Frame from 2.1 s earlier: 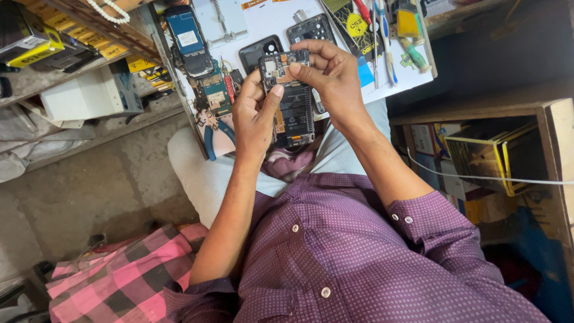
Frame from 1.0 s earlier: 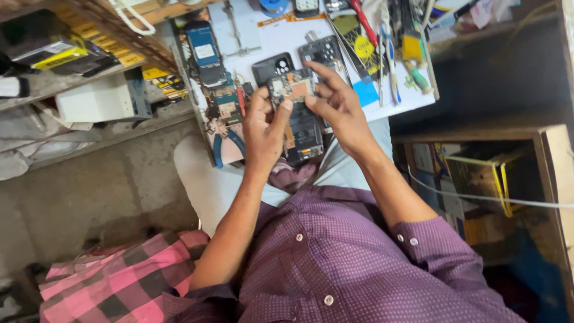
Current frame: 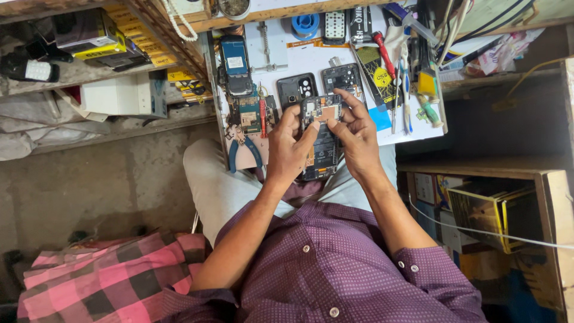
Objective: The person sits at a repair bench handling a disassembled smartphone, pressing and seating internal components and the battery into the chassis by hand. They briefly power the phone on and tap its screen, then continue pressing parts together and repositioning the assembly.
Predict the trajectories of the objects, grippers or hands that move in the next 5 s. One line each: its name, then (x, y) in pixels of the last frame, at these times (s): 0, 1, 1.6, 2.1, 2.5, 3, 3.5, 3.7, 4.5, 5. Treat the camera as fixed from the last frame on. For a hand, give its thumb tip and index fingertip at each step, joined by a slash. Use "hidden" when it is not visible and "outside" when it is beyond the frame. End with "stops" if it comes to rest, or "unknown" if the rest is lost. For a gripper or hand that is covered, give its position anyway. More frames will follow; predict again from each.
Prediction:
opened smartphone with exposed battery and circuit board: (320, 136) (312, 142) (307, 137) (306, 141) (304, 142) (317, 129) (315, 131) (314, 131) (314, 134) (314, 137)
left hand: (316, 123)/(311, 109) (318, 128)/(312, 122) (309, 117)/(305, 105) (314, 121)/(312, 112) (312, 122)/(310, 113) (313, 124)/(314, 105) (311, 121)/(312, 107) (311, 120)/(313, 108) (312, 119)/(311, 118) (310, 120)/(311, 116)
right hand: (326, 118)/(334, 85) (323, 128)/(327, 96) (317, 138)/(326, 101) (313, 141)/(320, 109) (312, 142)/(318, 110) (324, 125)/(330, 96) (323, 127)/(329, 98) (323, 127)/(329, 98) (321, 131)/(329, 102) (321, 132)/(327, 103)

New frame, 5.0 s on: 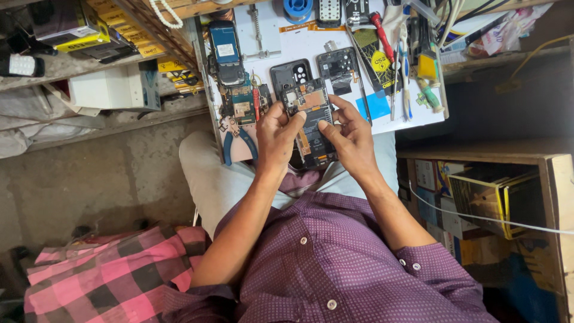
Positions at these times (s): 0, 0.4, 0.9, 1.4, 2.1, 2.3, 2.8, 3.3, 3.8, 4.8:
opened smartphone with exposed battery and circuit board: (310, 124) (311, 124) (315, 124) (317, 123) (318, 128) (320, 134) (326, 164) (330, 174) stops
left hand: (305, 106)/(306, 102) (306, 108)/(306, 93) (307, 115)/(287, 72) (311, 116)/(305, 107) (311, 120)/(305, 112) (314, 125)/(310, 119) (325, 152)/(324, 145) (332, 164)/(332, 156) stops
right hand: (317, 119)/(323, 88) (317, 120)/(323, 90) (320, 116)/(324, 87) (321, 114)/(325, 85) (322, 111)/(326, 89) (326, 110)/(332, 83) (344, 143)/(343, 123) (342, 154)/(340, 136) (342, 156)/(340, 141) (342, 159)/(339, 144)

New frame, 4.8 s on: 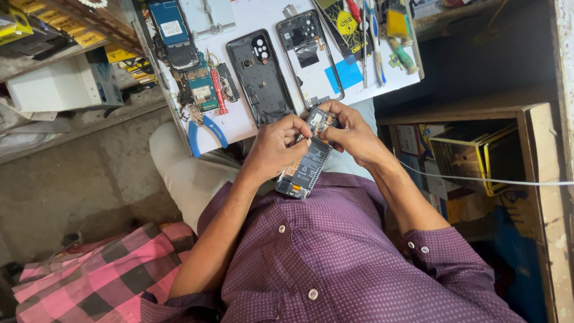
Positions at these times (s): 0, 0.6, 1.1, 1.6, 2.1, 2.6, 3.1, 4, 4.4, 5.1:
right hand: (319, 135)/(315, 119) (318, 136)/(315, 118) (320, 133)/(316, 119) (323, 128)/(325, 104) (322, 138)/(316, 124) (321, 137)/(320, 129) (330, 138)/(324, 134) (334, 141)/(328, 133) (329, 144)/(322, 134) (338, 144)/(324, 139)

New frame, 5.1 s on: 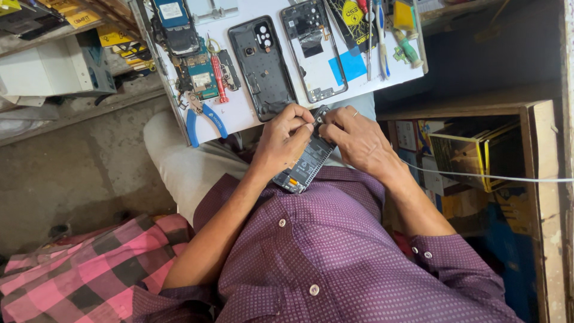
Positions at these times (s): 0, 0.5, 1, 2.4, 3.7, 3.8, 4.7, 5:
opened smartphone with exposed battery and circuit board: (309, 152) (308, 150) (307, 131) (311, 126) (305, 129) (304, 130) (295, 124) (302, 124)
left hand: (311, 127)/(309, 122) (309, 125)/(308, 122) (296, 111)/(293, 101) (294, 115)/(283, 86) (295, 116)/(293, 104) (294, 116)/(292, 104) (287, 111)/(280, 98) (292, 113)/(283, 91)
right hand: (338, 138)/(325, 133) (337, 137)/(326, 132) (324, 125)/(330, 104) (319, 123)/(315, 110) (312, 132)/(304, 117) (312, 132)/(304, 117) (298, 116)/(311, 78) (298, 108)/(312, 72)

